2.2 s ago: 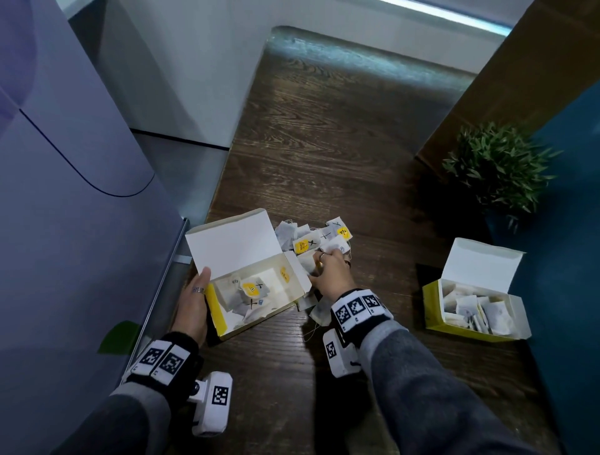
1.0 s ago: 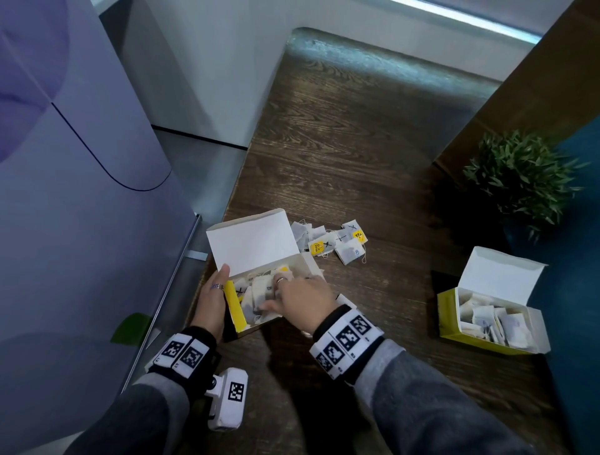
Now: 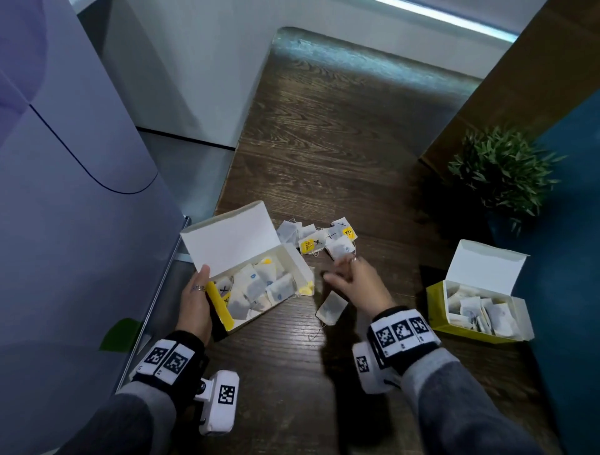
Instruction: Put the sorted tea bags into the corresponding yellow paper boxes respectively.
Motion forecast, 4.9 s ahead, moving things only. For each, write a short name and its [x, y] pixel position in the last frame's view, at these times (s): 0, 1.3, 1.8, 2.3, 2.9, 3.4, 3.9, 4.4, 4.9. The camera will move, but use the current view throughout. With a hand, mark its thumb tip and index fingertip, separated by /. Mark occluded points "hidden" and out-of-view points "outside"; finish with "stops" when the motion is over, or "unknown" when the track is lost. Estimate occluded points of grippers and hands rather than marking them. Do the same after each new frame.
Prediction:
yellow Lipton box labeled Black Tea: [255, 290] [251, 283] [246, 285] stops
bunch of white tea bags: [341, 239] [336, 229] [251, 279] [242, 280] [242, 280] [242, 280] hidden hidden hidden
bunch of white tea bags: [312, 242] [312, 242] [312, 242] [312, 242] [312, 250] [300, 254] [269, 274] [256, 277] [255, 284]
left hand: [207, 264]/[221, 261] [205, 255]/[222, 254] [203, 256]/[219, 257] [197, 257]/[214, 255] [194, 255]/[210, 255] [200, 256]/[219, 255] [201, 256]/[219, 255] [202, 256]/[216, 255] [194, 257]/[212, 256]
right hand: [322, 276]/[329, 268] [340, 234]/[345, 224] [249, 278]/[251, 256] [297, 286]/[298, 276] [310, 251]/[312, 232] [291, 251]/[296, 232] [265, 267]/[270, 261] [246, 287]/[265, 293] [277, 236]/[291, 217]

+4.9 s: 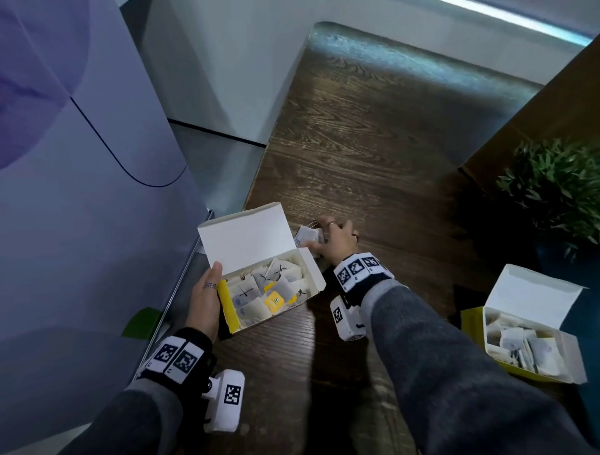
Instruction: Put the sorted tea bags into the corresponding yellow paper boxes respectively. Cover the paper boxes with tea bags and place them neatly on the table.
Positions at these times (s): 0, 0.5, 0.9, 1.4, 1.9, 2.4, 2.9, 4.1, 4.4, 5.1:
yellow Lipton box labeled Black Tea: [267, 291] [268, 293] [264, 297] [267, 295] [296, 302] [347, 308] [350, 308] [356, 307] [354, 306] [350, 308]
bunch of white tea bags: [308, 236] [333, 218] [256, 296] [289, 315] [289, 315] hidden hidden hidden hidden hidden
single white tea bag: hidden [323, 267] [323, 267] [322, 268] [355, 277] [356, 307] [356, 307] hidden hidden hidden
left hand: [219, 261]/[237, 260] [221, 262]/[239, 262] [219, 262]/[239, 261] [221, 262]/[239, 263] [251, 264]/[269, 262] [316, 260]/[315, 264] [317, 300]/[318, 263] [332, 345]/[346, 288] [325, 336]/[342, 289] [330, 340]/[338, 279]
right hand: [303, 243]/[318, 224] [324, 225]/[331, 215] [253, 283]/[257, 269] [318, 276]/[323, 267] [349, 275]/[351, 274] [390, 304]/[401, 285] [384, 304]/[386, 287] [387, 325]/[379, 305] [384, 328]/[380, 304] [372, 327]/[379, 295]

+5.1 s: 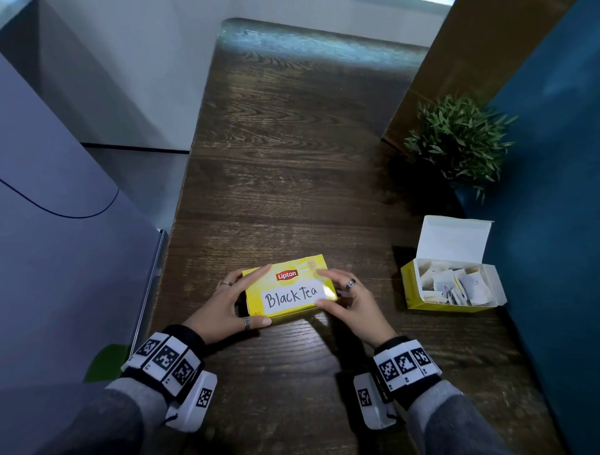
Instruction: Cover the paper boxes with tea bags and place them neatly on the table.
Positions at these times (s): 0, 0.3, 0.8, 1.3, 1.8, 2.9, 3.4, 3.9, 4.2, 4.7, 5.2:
yellow Lipton box labeled Green Tea: [451, 286] [451, 286] [451, 286] [452, 287] [395, 287] [409, 293] [406, 293] [414, 296] [411, 296] [409, 298] [390, 284]
left hand: [274, 325]/[272, 265] [263, 318]/[263, 260] [310, 263]/[308, 240] [422, 290]/[404, 262] [364, 285]/[355, 252] [383, 287]/[388, 276] [370, 290]/[375, 250] [395, 329]/[397, 268] [387, 319]/[407, 279] [382, 330]/[403, 288] [292, 314]/[270, 252]
right hand: [315, 303]/[315, 272] [308, 297]/[317, 259] [448, 257]/[454, 235] [484, 286]/[495, 265] [431, 274]/[431, 246] [438, 254]/[437, 257] [432, 283]/[439, 264] [437, 319]/[435, 287] [430, 316]/[428, 286] [428, 319]/[429, 288] [402, 307]/[401, 259]

